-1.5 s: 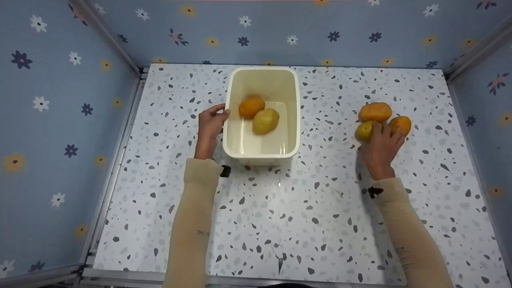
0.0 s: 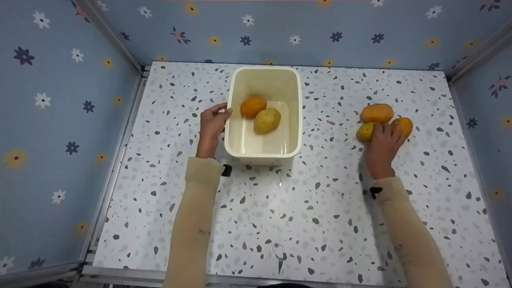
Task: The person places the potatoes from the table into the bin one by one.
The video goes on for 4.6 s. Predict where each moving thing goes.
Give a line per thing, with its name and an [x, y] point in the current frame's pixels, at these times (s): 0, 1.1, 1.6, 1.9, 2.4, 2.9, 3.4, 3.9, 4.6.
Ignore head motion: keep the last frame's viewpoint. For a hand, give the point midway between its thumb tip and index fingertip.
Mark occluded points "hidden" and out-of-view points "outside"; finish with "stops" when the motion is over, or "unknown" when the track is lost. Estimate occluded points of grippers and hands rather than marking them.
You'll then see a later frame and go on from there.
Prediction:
yellow-green potato: [367, 132] [363, 130] [356, 121] [352, 117] [345, 109] [336, 102] [327, 95] [317, 91] [301, 87]
right hand: [366, 127] [364, 125] [353, 119] [349, 113] [343, 107] [333, 99] [323, 93] [314, 89] [300, 84]

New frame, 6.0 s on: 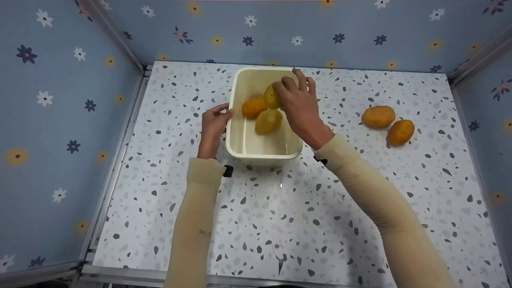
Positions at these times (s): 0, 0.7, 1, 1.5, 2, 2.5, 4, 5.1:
yellow-green potato: [274, 95] [263, 101] [259, 102] [255, 101] [249, 103] [247, 117] [255, 126] [258, 123]
right hand: [273, 94] [262, 94] [262, 93] [257, 89] [250, 95] [242, 109] [244, 112] [290, 83]

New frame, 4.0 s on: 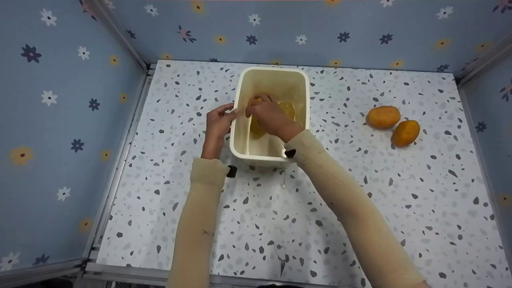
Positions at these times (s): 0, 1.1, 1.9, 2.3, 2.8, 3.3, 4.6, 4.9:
light orange potato: [383, 117] [383, 117] [383, 117] [383, 117] [379, 118] [379, 117] [376, 108] [370, 103]
right hand: [247, 111] [294, 83] [357, 99] [368, 106] [376, 110] [379, 111] [375, 103] [366, 98]

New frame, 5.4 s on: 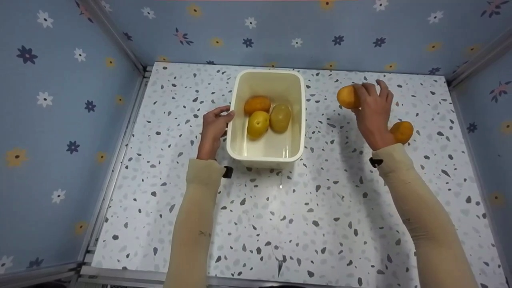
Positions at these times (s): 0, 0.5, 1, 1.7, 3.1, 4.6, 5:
light orange potato: [350, 97] [338, 92] [323, 88] [304, 88] [277, 100] [255, 108] [252, 111]
right hand: [347, 92] [334, 89] [320, 84] [300, 83] [279, 92] [259, 97] [251, 108]

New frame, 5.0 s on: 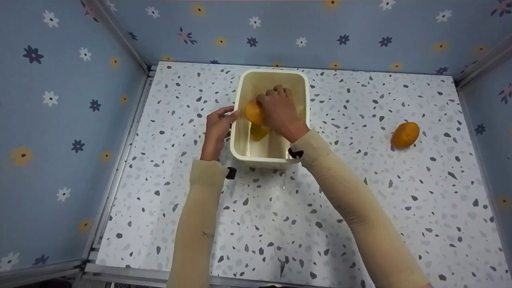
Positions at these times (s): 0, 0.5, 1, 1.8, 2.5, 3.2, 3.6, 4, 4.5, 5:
light orange potato: [256, 111] [256, 120] [265, 128] [271, 137] [272, 145] stops
right hand: [254, 108] [252, 116] [264, 118] [268, 124] [268, 114] [284, 99] [300, 96] [315, 94] [333, 101] [349, 107]

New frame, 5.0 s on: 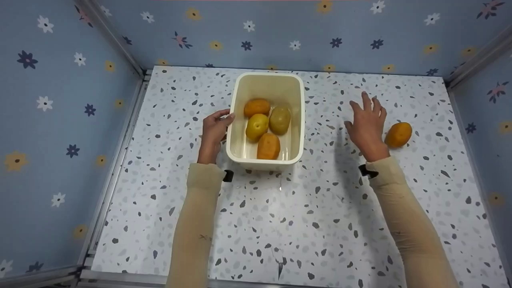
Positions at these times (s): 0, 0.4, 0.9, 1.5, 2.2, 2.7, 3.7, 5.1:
deep orange potato: [399, 134] [399, 134] [399, 134] [399, 134] [399, 134] [397, 134] [395, 133] [363, 110]
right hand: [343, 109] [355, 115] [367, 122] [377, 127] [388, 128] [389, 129] [389, 128] [354, 106]

